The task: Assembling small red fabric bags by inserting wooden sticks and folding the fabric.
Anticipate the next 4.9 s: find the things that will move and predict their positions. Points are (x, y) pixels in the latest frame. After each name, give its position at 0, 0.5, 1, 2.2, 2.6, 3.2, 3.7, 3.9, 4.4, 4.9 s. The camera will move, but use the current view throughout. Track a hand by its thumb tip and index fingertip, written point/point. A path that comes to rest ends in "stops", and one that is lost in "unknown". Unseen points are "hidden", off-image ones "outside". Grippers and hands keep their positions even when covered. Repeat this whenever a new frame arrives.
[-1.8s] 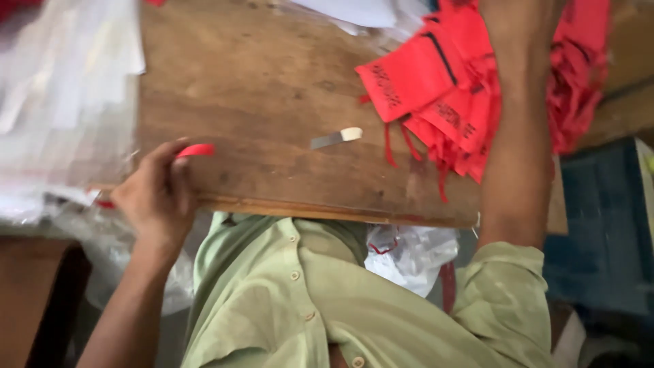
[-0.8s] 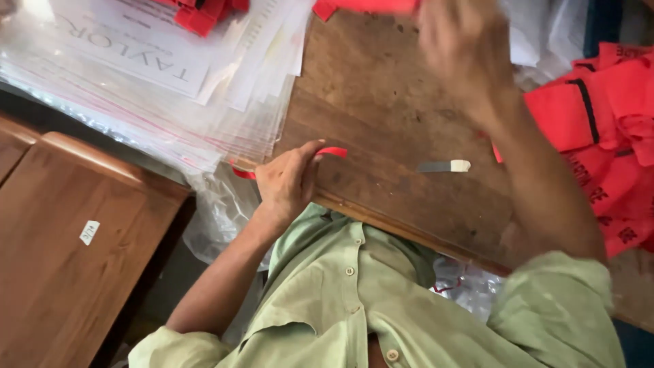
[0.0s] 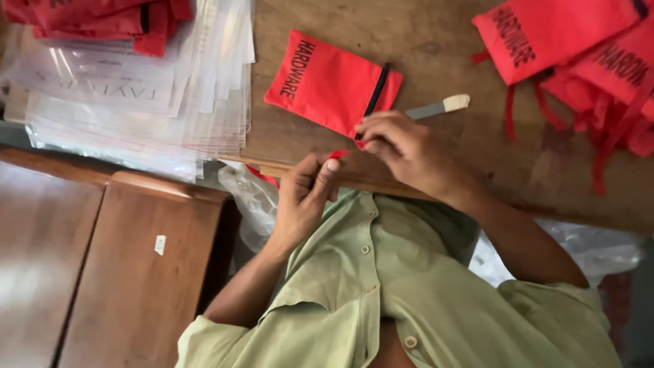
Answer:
red HARDWARE zipper pouch: (332, 86) (346, 80) (354, 70) (343, 91) stops
thin red ribbon: (331, 156) (382, 171) (378, 174) (360, 169) (351, 175) (349, 178) stops
left hand: (334, 162)/(346, 164) (381, 165)/(373, 156) (374, 133)/(388, 108) (350, 154)/(351, 134) (346, 150)/(352, 139) (344, 145)/(353, 141) (344, 150)/(349, 140) (344, 148)/(350, 140) (344, 144)/(350, 141) (343, 141)/(351, 143)
right hand: (366, 149)/(364, 137) (426, 154)/(412, 157) (446, 138)/(433, 140) (394, 108)/(381, 116) (393, 111)/(380, 117) (390, 114)/(378, 120) stops

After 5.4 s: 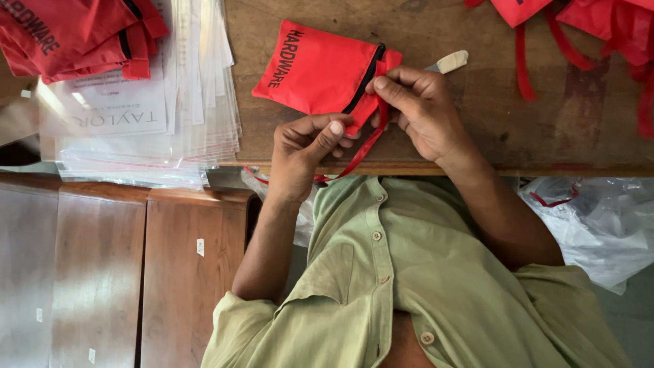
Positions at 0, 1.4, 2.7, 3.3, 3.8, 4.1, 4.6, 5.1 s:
red HARDWARE zipper pouch: (325, 74) (311, 68) (254, 94) (265, 119) stops
thin red ribbon: (354, 164) (345, 182) (340, 164) (337, 168) stops
left hand: (338, 124)/(348, 118) (329, 113)/(343, 102) (301, 122)/(297, 113) (331, 127)/(324, 101) (333, 129)/(323, 107) stops
right hand: (383, 83)/(371, 91) (379, 132)/(373, 124) (376, 124)/(379, 124) (377, 137)/(386, 140) (372, 137)/(383, 147) stops

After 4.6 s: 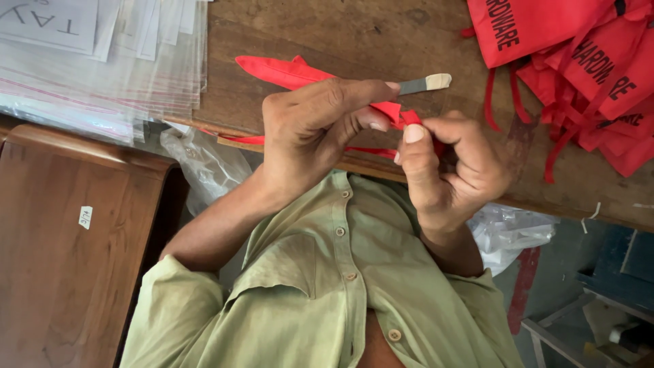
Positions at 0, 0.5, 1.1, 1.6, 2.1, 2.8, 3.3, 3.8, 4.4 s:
red HARDWARE zipper pouch: (304, 76) (302, 76) (301, 77) (303, 77) (302, 77) (304, 75) (306, 75) (307, 73) (320, 72)
thin red ribbon: (360, 149) (360, 151) (361, 151) (362, 153) (363, 153) (368, 144) (371, 140) (373, 143) (387, 147)
left hand: (378, 112)/(387, 87) (377, 110)/(387, 89) (376, 110)/(387, 89) (376, 110)/(387, 92) (375, 111)/(386, 94) (367, 117)/(399, 84) (370, 116)/(402, 84) (371, 122)/(405, 87) (378, 127)/(422, 101)
right hand: (414, 126)/(418, 140) (415, 127)/(418, 138) (416, 125)/(418, 139) (417, 125)/(420, 140) (414, 128)/(416, 140) (410, 126)/(419, 127) (410, 125)/(421, 122) (408, 127)/(419, 122) (413, 136)/(427, 127)

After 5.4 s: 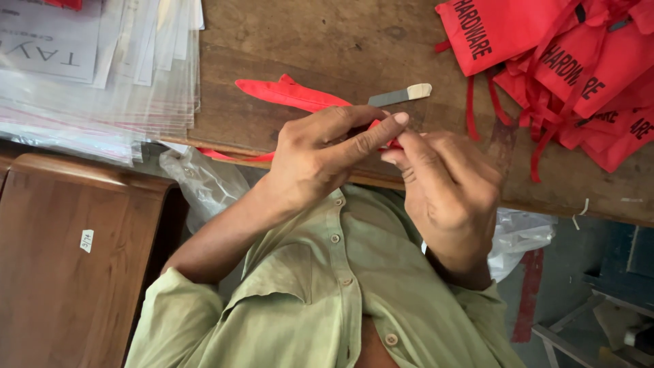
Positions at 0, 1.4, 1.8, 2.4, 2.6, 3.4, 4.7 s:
red HARDWARE zipper pouch: (309, 98) (317, 99) (318, 100) (320, 99) (318, 98) (315, 97) (354, 111)
thin red ribbon: (261, 157) (360, 175) (365, 173) (362, 175) (360, 175) (349, 178) (288, 181)
left hand: (359, 152)/(403, 116) (370, 149)/(401, 116) (370, 146)/(401, 109) (358, 138)/(389, 95) (359, 135)/(381, 107) (358, 133)/(357, 132) (381, 178)/(383, 160)
right hand: (387, 144)/(401, 131) (412, 150)/(415, 141) (406, 152)/(412, 144) (399, 155)/(408, 135) (397, 154)/(401, 137) (386, 156)/(393, 133) (398, 142)/(398, 137)

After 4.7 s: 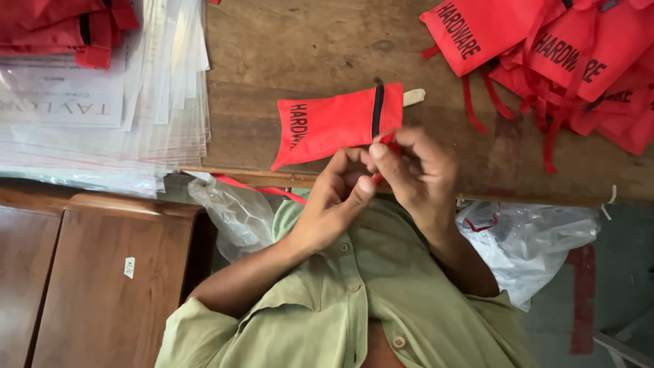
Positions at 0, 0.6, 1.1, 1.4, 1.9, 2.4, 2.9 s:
red HARDWARE zipper pouch: (339, 125) (321, 128) (347, 155) (364, 303) (371, 191) (372, 211) (349, 175)
thin red ribbon: (286, 194) (255, 205) (207, 217) (203, 268) (199, 211) (277, 135) (234, 197)
left hand: (371, 183)/(376, 166) (345, 168)/(356, 183) (344, 203)/(351, 186) (353, 268)/(365, 252) (349, 185)/(350, 163) (352, 154)/(354, 125) (341, 141)/(359, 114)
right hand: (382, 147)/(384, 143) (399, 148)/(402, 142) (373, 202)/(359, 202) (383, 264)/(354, 268) (373, 129)/(352, 140) (361, 123)/(365, 121) (375, 110)/(364, 114)

